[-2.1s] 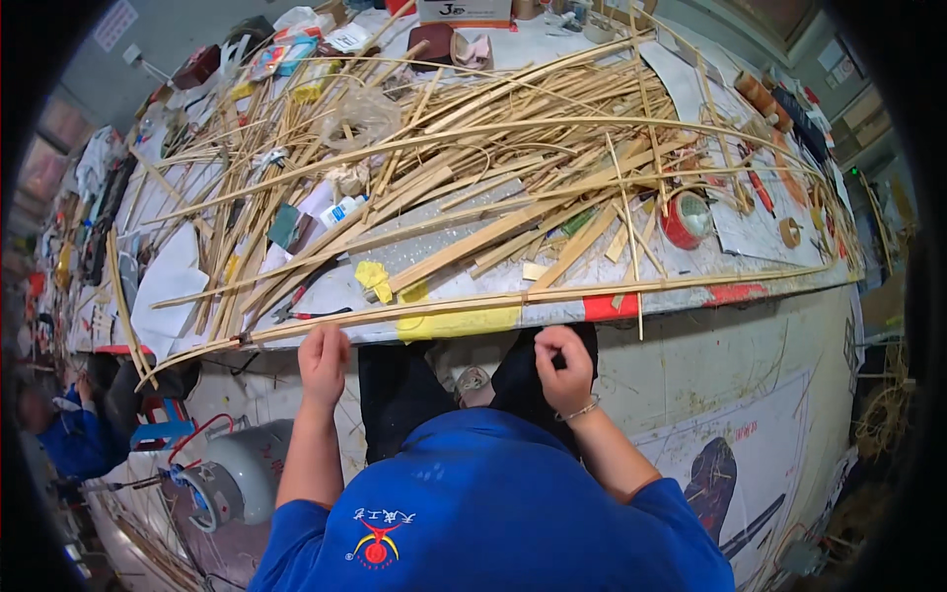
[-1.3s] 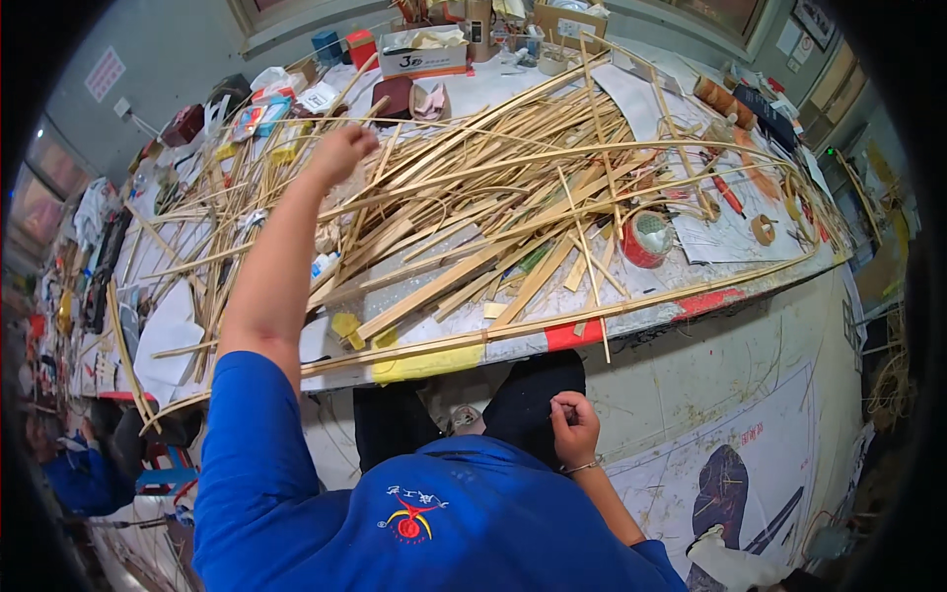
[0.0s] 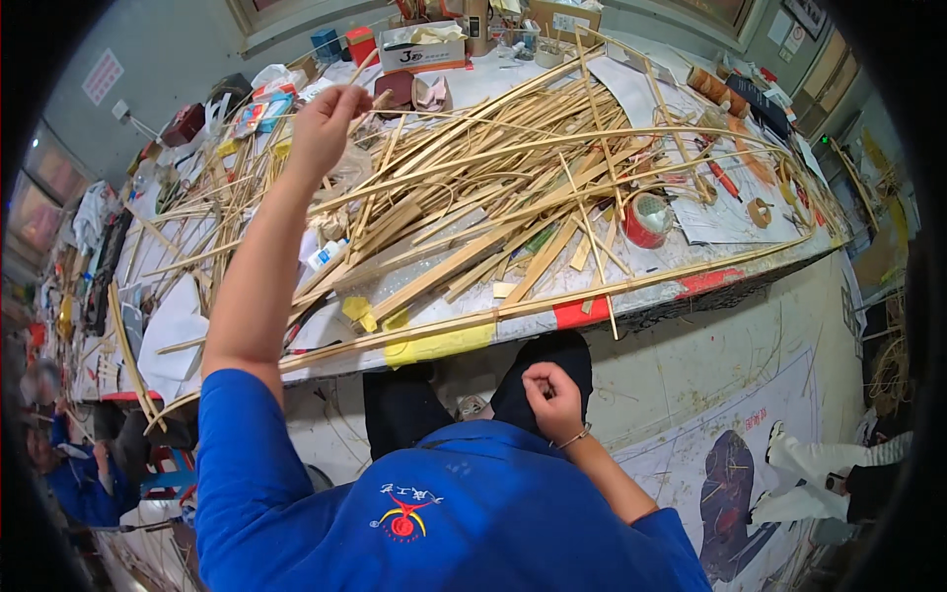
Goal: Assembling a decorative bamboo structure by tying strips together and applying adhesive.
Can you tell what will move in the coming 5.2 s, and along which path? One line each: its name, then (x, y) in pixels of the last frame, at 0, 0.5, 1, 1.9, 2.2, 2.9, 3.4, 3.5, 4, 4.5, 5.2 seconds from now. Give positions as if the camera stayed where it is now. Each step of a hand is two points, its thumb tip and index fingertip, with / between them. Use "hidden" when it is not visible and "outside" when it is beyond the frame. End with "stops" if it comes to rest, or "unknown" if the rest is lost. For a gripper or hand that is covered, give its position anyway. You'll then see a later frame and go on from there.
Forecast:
thin tying string: (368, 108) (409, 356) (462, 395) (455, 386) (435, 452) (409, 432) (359, 439) (358, 440) (364, 432) (364, 426) (429, 432)
left hand: (356, 93)/(368, 100) (339, 343)/(349, 330) (259, 368)/(256, 349) (285, 408)/(300, 387) (361, 411)/(386, 386) (351, 401)/(371, 376) (243, 409)/(237, 392) (247, 411)/(241, 394) (265, 407)/(274, 413) (247, 402)/(266, 413) (316, 422)/(333, 432)
right hand: (525, 382)/(528, 377) (448, 388)/(440, 374) (535, 411)/(531, 407) (539, 391)/(530, 399) (477, 399)/(464, 402) (421, 436)/(413, 442) (450, 448)/(446, 457) (451, 445)/(450, 454) (458, 434)/(460, 444) (461, 427)/(453, 436) (527, 395)/(526, 396)

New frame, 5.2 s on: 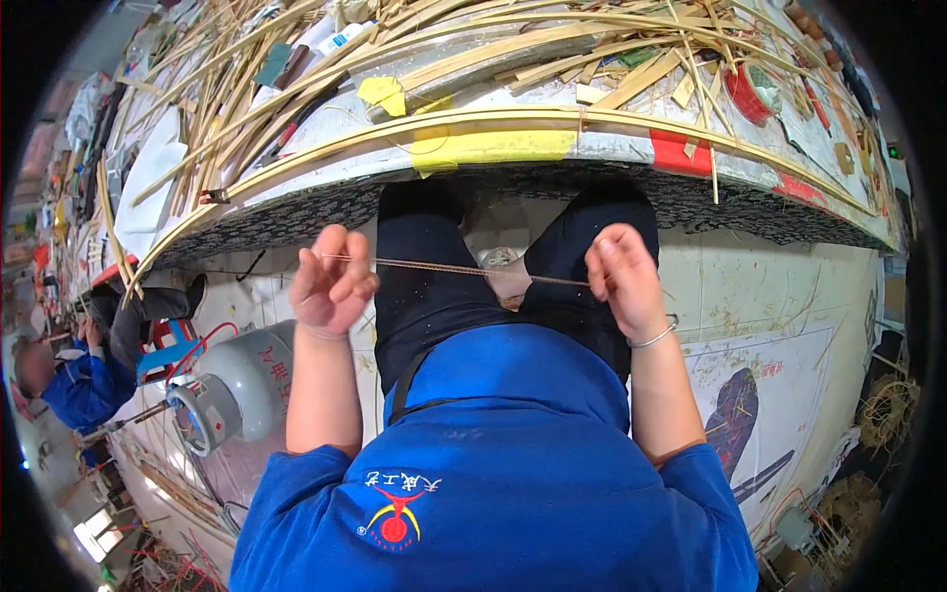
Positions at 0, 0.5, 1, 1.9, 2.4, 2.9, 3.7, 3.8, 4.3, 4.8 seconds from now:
long curved bundle of bamboo strips with clip: (500, 114) (500, 114) (500, 114) (500, 114) (492, 117) (473, 145) (453, 188) (456, 187) (459, 186) (435, 197)
thin tying string: (466, 271) (484, 286) (453, 243) (491, 255) (495, 241) (411, 179) (391, 212) (392, 212) (411, 251) (385, 225)
left hand: (297, 248)/(322, 264) (499, 313)/(487, 320) (344, 237)/(351, 255) (365, 162)/(392, 152) (350, 131)/(377, 127) (350, 160)/(379, 152) (373, 201)/(382, 194) (375, 200)/(382, 193) (377, 201)/(381, 190) (381, 205)/(382, 196)
right hand: (605, 242)/(601, 245) (498, 320)/(479, 264) (600, 264)/(603, 245) (504, 279)/(503, 279) (513, 262)/(510, 262) (420, 181)/(417, 187) (411, 202)/(398, 202) (413, 202)/(398, 204) (423, 298)/(429, 290) (403, 231)/(397, 214)

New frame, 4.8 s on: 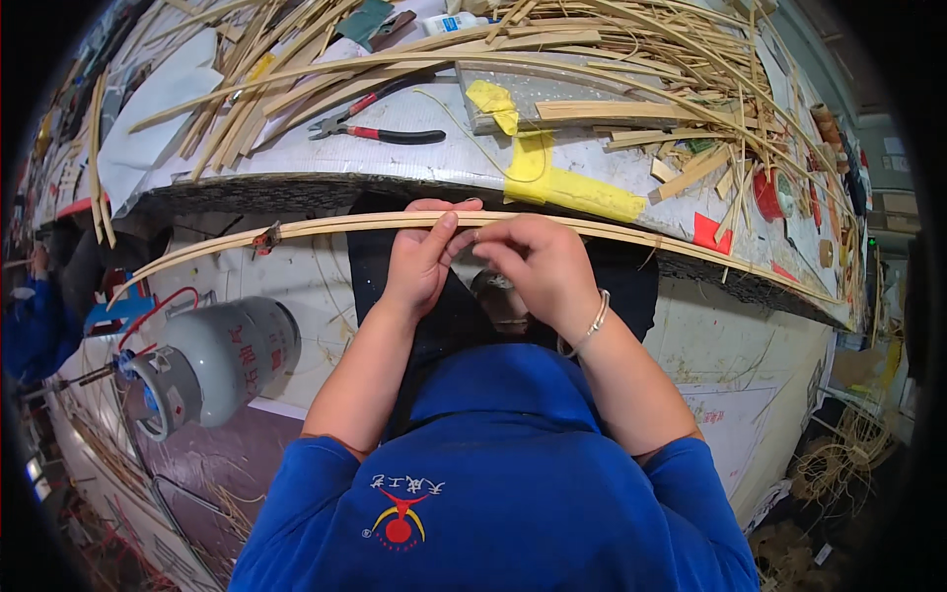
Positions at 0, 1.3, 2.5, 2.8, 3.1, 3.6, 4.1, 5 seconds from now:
long curved bundle of bamboo strips with clip: (496, 219) (504, 223) (493, 223) (522, 227) (514, 227) (500, 224) (482, 216) (504, 223)
thin tying string: (468, 244) (477, 266) (480, 220) (487, 241) (482, 245) (480, 236) (478, 208) (482, 250)
right hand: (486, 255)/(484, 236) (485, 275)/(481, 268) (488, 201)/(492, 198) (490, 260)/(500, 251) (485, 257)/(479, 270) (476, 258)/(478, 269) (490, 187)/(496, 187) (503, 243)/(494, 245)

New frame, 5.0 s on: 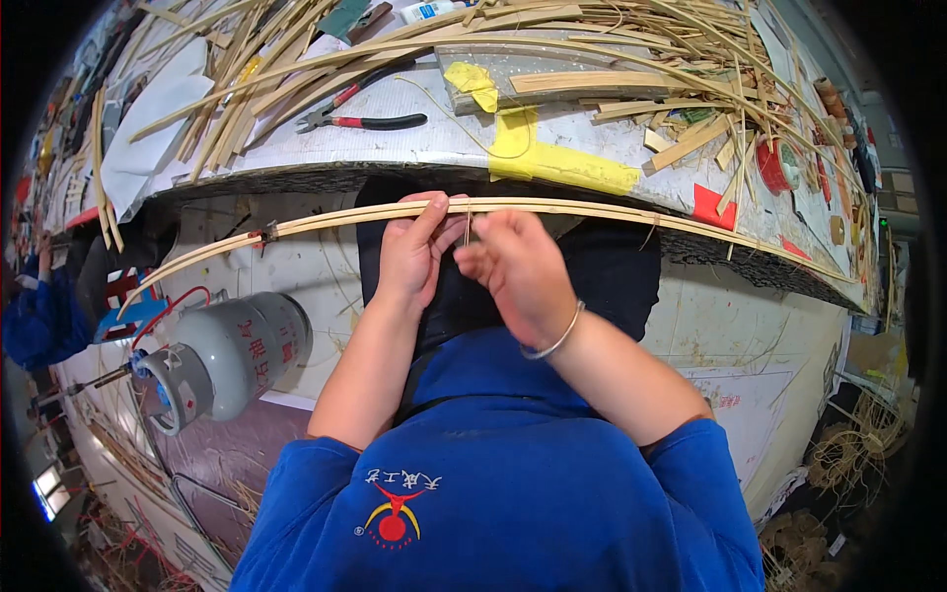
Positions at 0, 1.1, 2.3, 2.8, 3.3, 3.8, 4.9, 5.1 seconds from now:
long curved bundle of bamboo strips with clip: (503, 204) (512, 209) (540, 197) (556, 191) (512, 190) (483, 205) (496, 231) (498, 233)
thin tying string: (468, 226) (467, 228) (465, 202) hidden hidden hidden (487, 256) (487, 251)
left hand: (439, 198)/(442, 194) (432, 201)/(440, 198) (427, 198)/(434, 188) (419, 186)/(425, 180) (440, 188)/(445, 185) (433, 197)/(453, 198) (452, 222)/(458, 224) (452, 222)/(463, 226)
right hand: (488, 218)/(480, 221) (469, 232)/(460, 234) (632, 240)/(641, 230) (735, 175)/(741, 182) (645, 202)/(647, 186) (492, 187)/(492, 181) (494, 274)/(481, 283) (483, 258)/(473, 270)

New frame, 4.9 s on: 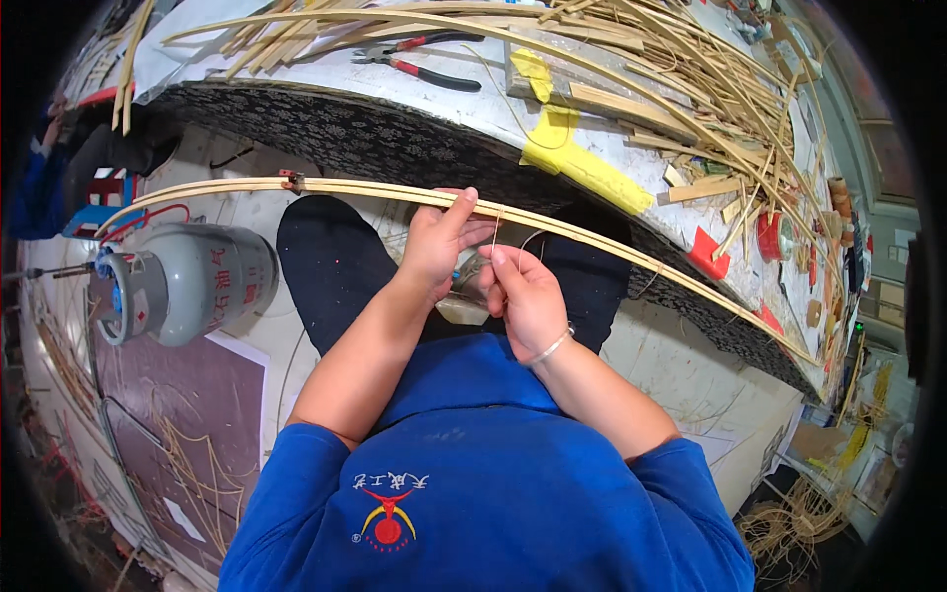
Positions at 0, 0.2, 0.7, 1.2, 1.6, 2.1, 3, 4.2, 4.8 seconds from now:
long curved bundle of bamboo strips with clip: (511, 213) (511, 216) (511, 220) (514, 223) (498, 221) (509, 223) (532, 227) (508, 221) (515, 218)
thin tying string: (496, 234) (493, 232) (491, 222) (487, 211) (490, 225) (495, 246) (479, 218) (489, 237) (477, 217)
left hand: (472, 192)/(475, 197) (472, 192)/(479, 201) (465, 197)/(471, 203) (469, 209)/(468, 204) (472, 213)/(474, 206) (473, 211)/(469, 206) (461, 205)/(465, 203) (471, 207)/(470, 204) (471, 202)/(475, 199)
right hand: (498, 252)/(482, 258) (488, 238)/(474, 247) (493, 217)/(490, 211) (496, 295)/(504, 272) (490, 207)/(500, 180) (515, 269)/(516, 250) (483, 217)/(479, 211) (491, 259)/(500, 246) (478, 226)/(467, 229)

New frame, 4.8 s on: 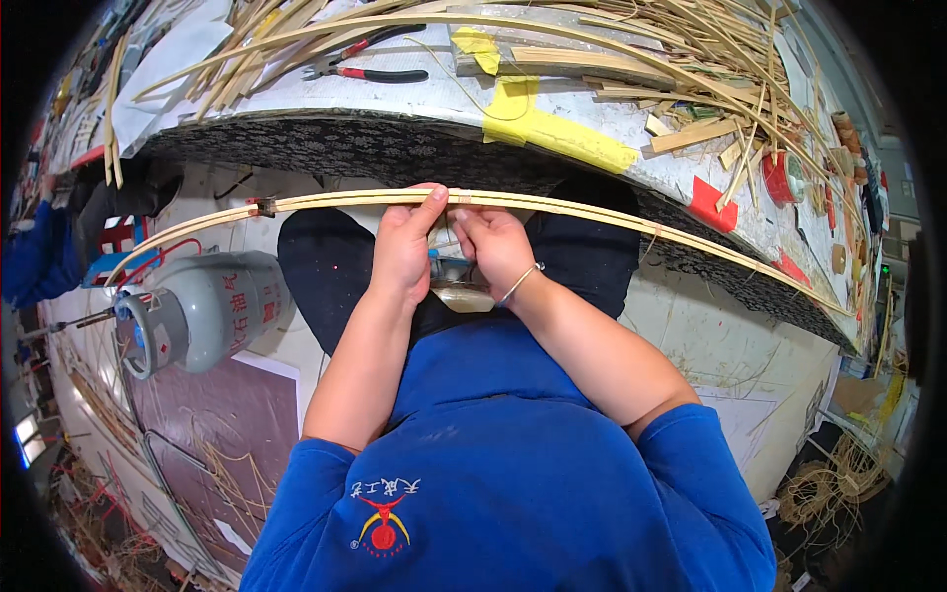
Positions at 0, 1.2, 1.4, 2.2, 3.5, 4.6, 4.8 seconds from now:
long curved bundle of bamboo strips with clip: (488, 198) (480, 203) (475, 202) (464, 207) (466, 200) (470, 210) (474, 207)
thin tying string: (454, 204) (456, 165) (445, 158) (443, 175) (459, 196) (463, 185) (465, 183)
left hand: (439, 191)/(445, 187) (443, 203)/(447, 193) (452, 213)/(458, 191) (465, 224)/(460, 221) (451, 203)/(451, 203) (449, 205)/(445, 193) (450, 201)/(449, 191)
right hand: (457, 213)/(447, 218) (455, 176)/(460, 176) (453, 173)/(463, 176) (454, 187)/(461, 184) (468, 200)/(469, 190) (485, 203)/(491, 197) (474, 213)/(479, 201)

